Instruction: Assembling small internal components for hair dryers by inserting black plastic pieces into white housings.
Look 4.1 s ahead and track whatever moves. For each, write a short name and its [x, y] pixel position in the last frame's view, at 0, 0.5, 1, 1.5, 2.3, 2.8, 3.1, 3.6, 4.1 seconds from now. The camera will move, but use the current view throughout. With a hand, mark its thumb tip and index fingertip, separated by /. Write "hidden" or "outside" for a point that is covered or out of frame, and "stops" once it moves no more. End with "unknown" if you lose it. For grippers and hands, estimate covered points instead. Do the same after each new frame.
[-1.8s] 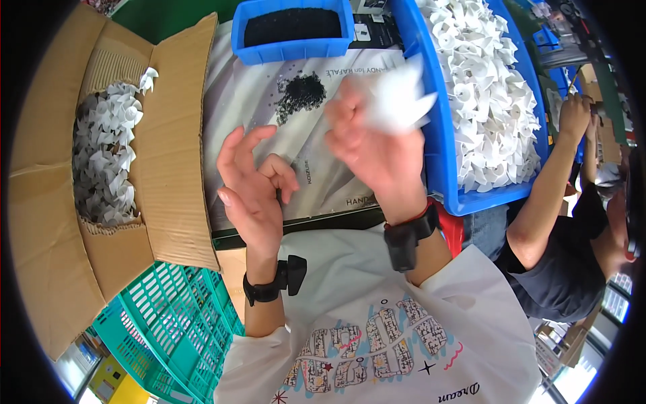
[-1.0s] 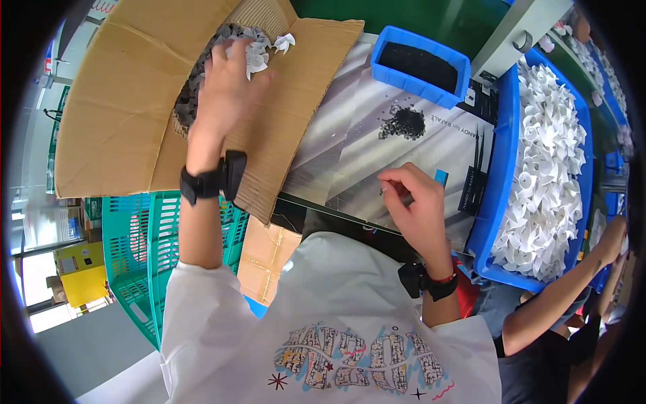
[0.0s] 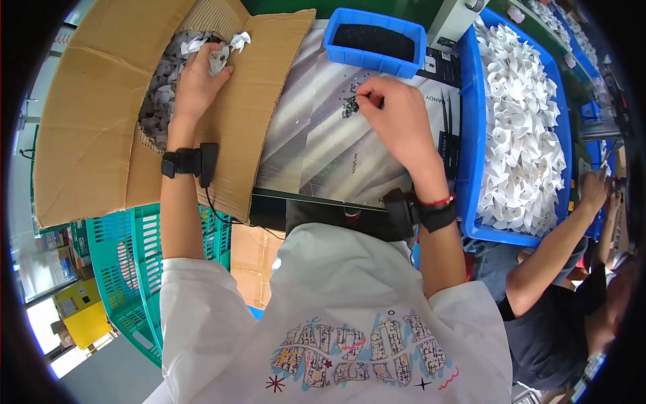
white plastic impeller: [217, 61] [222, 75] [321, 139] [328, 148] [329, 149] hidden hidden hidden hidden
white plastic impeller: hidden hidden hidden hidden hidden [289, 127] [295, 134] [327, 137] [343, 142]
white plastic impeller: hidden hidden hidden hidden hidden [307, 138] [306, 152] [334, 176] [347, 178]
left hand: [229, 68]/[217, 45] [238, 68]/[229, 62] [320, 130]/[319, 114] [320, 143]/[319, 125] [324, 146]/[319, 125] [287, 129]/[285, 108] [280, 135]/[281, 112] [342, 176]/[322, 107] [358, 181]/[338, 111]
right hand: [364, 100]/[362, 93] [350, 93]/[351, 89] [337, 163]/[337, 155] [349, 162]/[349, 157] [349, 166]/[347, 157] [362, 117]/[365, 114] [363, 115]/[363, 111] [347, 149]/[345, 143] [356, 145]/[354, 139]

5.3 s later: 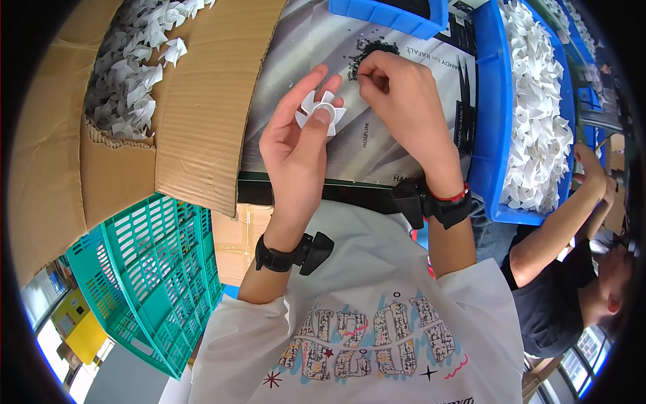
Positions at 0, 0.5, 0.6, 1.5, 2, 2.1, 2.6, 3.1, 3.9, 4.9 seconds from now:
white plastic impeller: [321, 113] [324, 113] [327, 113] [544, 85] hidden hidden hidden hidden hidden hidden
white plastic impeller: hidden hidden hidden hidden hidden hidden hidden hidden [358, 114] [339, 131]
white plastic impeller: hidden hidden hidden outside outside outside [213, 13] [186, 6] [313, 80] [302, 102]
white plastic impeller: hidden hidden hidden hidden hidden hidden hidden hidden [316, 127] [313, 145]
white plastic impeller: hidden hidden hidden hidden hidden hidden hidden hidden [319, 154] [314, 170]
left hand: [323, 109]/[319, 71] [314, 111]/[321, 70] [317, 113]/[323, 70] [336, 126]/[314, 64] [209, 11]/outside [210, 8]/outside [224, 14]/[211, 3] outside [256, 74]/[320, 67] [249, 100]/[305, 83]
right hand: [365, 79]/[368, 73] [354, 113]/[352, 109] [349, 118]/[347, 112] [496, 107]/[478, 50] [408, 97]/[393, 89] [406, 96]/[392, 88] [367, 41]/[366, 35] [353, 35]/[353, 34] [370, 130]/[369, 120] [355, 138]/[352, 131]

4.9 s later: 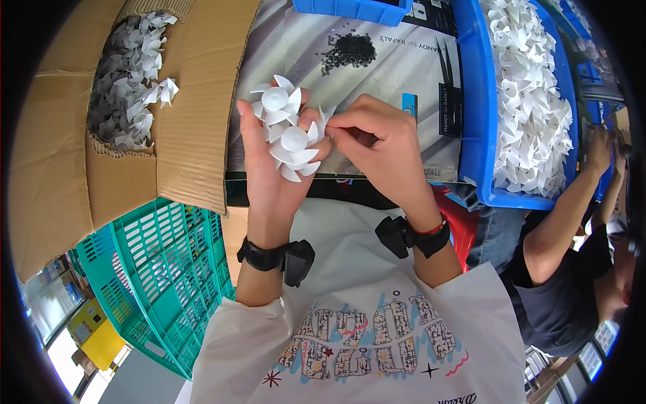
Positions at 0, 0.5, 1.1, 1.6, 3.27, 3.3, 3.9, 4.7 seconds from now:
white plastic impeller: [276, 100] [257, 95] [296, 99] [303, 118] hidden hidden hidden hidden
white plastic impeller: [295, 140] [270, 128] [293, 125] hidden [264, 110] [265, 112] [298, 109] [324, 111]
white plastic impeller: [298, 165] [283, 152] hidden hidden [297, 140] [297, 140] [313, 143] [327, 153]
left hand: [232, 103]/[282, 83] [224, 101]/[257, 76] [320, 114]/[301, 81] [329, 122]/[317, 76] [268, 99]/[291, 88] [251, 96]/[287, 85] [243, 91]/[311, 88] [288, 84]/[338, 86]
right hand: [338, 131]/[334, 124] [472, 66]/[452, 46] [330, 51]/[334, 47] [333, 105]/[328, 96] [398, 65]/[392, 59] [389, 68]/[386, 65] [357, 100]/[352, 94] [342, 118]/[337, 111]

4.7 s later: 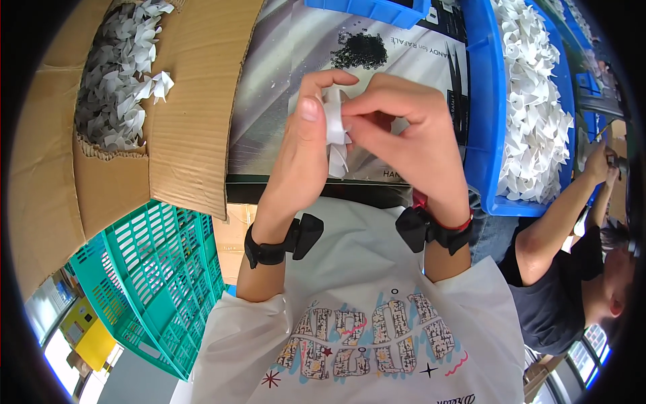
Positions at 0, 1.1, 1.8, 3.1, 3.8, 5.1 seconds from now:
white plastic impeller: [338, 160] [328, 100] [349, 85] hidden hidden hidden
white plastic impeller: hidden [321, 151] hidden [301, 120] [355, 160] [351, 120]
left hand: [303, 85]/[349, 88] [317, 78]/[325, 65] [337, 96]/[330, 56] [293, 116]/[282, 76] [309, 89]/[309, 75] [343, 113]/[357, 108]
right hand: [353, 122]/[349, 115] [394, 66]/[396, 57] [359, 94]/[361, 85] [351, 73]/[354, 67] [373, 117]/[373, 108] [358, 138]/[359, 130]

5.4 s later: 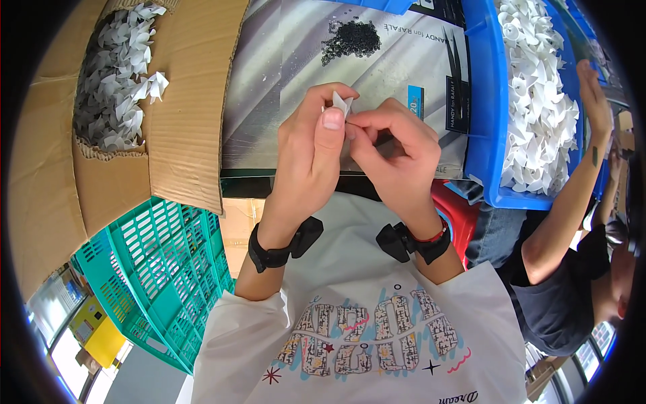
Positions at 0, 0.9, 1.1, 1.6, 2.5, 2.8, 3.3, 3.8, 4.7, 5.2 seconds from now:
white plastic impeller: [156, 86] [162, 85] [173, 79] [180, 80] [269, 96] [315, 101] [328, 108] [326, 108] hidden hidden
white plastic impeller: hidden hidden hidden hidden [235, 84] [297, 86] hidden hidden [297, 96] [305, 108]
white plastic impeller: hidden hidden hidden hidden [269, 133] [319, 143] [328, 150] [314, 147] [292, 141] [307, 151]
white plastic impeller: hidden hidden hidden hidden [274, 155] [318, 163] [325, 172] [320, 173] [291, 167] [303, 177]
left hand: [338, 103]/[352, 98] [172, 85]/[155, 72] [186, 84]/[166, 70] [198, 80]/[171, 75] [172, 81]/[269, 73] [250, 71]/[324, 83] [299, 90]/[340, 102] [318, 87]/[334, 107] [269, 82]/[303, 66] [273, 77]/[317, 85]
right hand: [357, 130]/[357, 123] [418, 70]/[404, 60] [367, 67]/[362, 66] [345, 64]/[346, 59] [334, 110]/[331, 101] [345, 108]/[345, 100] [341, 113]/[341, 105] [347, 114]/[347, 108] [351, 65]/[352, 58] [323, 112]/[320, 110]

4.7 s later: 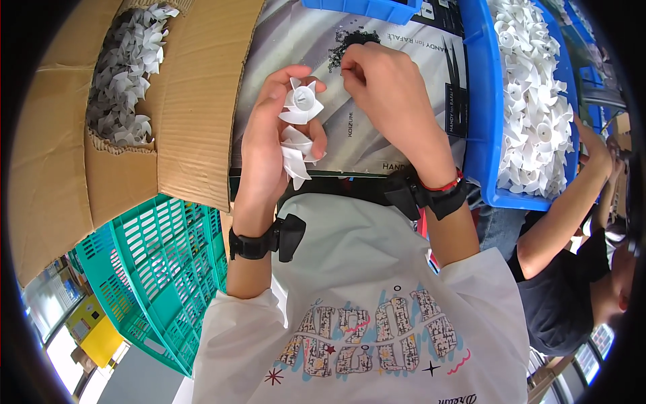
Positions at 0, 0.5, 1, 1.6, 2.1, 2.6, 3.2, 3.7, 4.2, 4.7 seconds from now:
white plastic impeller: [302, 100] [310, 112] [315, 113] [321, 103] hidden hidden hidden hidden hidden hidden
white plastic impeller: [297, 143] [311, 153] [317, 151] [318, 152] [288, 95] [300, 94] [308, 135] [321, 149] [319, 148] [329, 124]
white plastic impeller: [296, 168] [307, 177] [312, 176] [313, 176] [271, 118] [284, 125] [288, 147] [299, 153] [308, 163] hidden
left hand: [276, 87]/[308, 72] [281, 82]/[320, 90] [292, 83]/[327, 92] [294, 81]/[329, 75] [223, 88]/[263, 69] [271, 86]/[282, 68] [282, 96]/[297, 76] [303, 98]/[323, 80] [312, 101]/[339, 89] [297, 84]/[317, 87]
right hand: [352, 72]/[353, 66] [326, 116]/[324, 113] [331, 116]/[326, 112] [335, 115]/[330, 109] [387, 62]/[386, 54] [385, 74]/[388, 68] [327, 131]/[326, 123] [334, 139]/[327, 131] [340, 152]/[335, 148] [343, 131]/[339, 129]

